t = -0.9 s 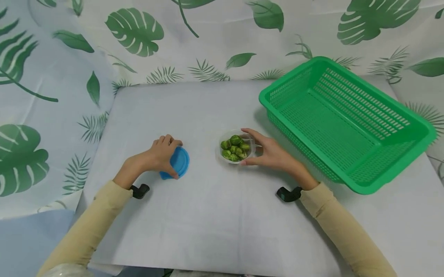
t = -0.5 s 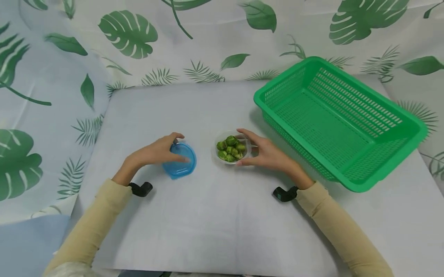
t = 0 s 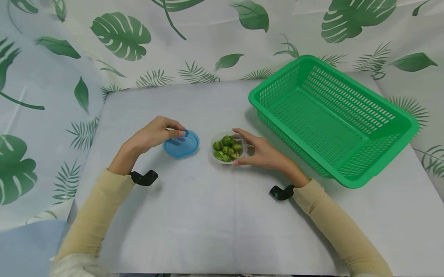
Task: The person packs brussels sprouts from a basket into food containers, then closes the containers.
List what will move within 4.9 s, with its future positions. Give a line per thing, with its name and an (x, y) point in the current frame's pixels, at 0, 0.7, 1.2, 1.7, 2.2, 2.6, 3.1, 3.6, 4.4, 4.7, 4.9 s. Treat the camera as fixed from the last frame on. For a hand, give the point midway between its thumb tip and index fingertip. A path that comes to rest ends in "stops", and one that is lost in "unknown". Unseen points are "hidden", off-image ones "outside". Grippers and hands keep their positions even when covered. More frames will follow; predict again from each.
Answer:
blue plastic lid: (182, 144) (223, 141) (228, 144) stops
left hand: (193, 132) (239, 150) (246, 159) (242, 158) (221, 141) stops
right hand: (241, 146) (242, 146) (244, 146) (245, 137) (246, 140) (248, 144) (249, 146) (249, 146) (249, 142) (248, 143) (249, 147)

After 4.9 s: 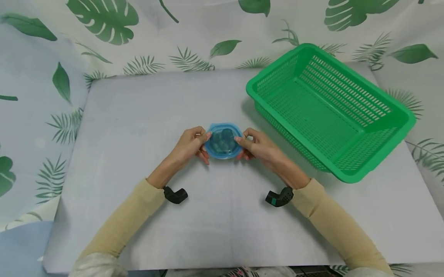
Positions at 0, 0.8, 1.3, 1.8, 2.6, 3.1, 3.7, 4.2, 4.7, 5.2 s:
blue plastic lid: (223, 141) (223, 141) (224, 141) (223, 142) (223, 142) (224, 143) (223, 146) (223, 152) (223, 151) (224, 143)
clear container of brussels sprouts: (223, 142) (223, 143) (224, 143) (223, 143) (222, 145) (222, 146) (223, 147) (223, 153) (223, 151) (223, 145)
left hand: (217, 139) (217, 139) (222, 138) (218, 143) (222, 132) (221, 133) (222, 139) (217, 154) (220, 139) (216, 141)
right hand: (247, 141) (245, 142) (244, 146) (245, 143) (244, 148) (243, 154) (243, 154) (245, 146) (241, 142) (245, 152)

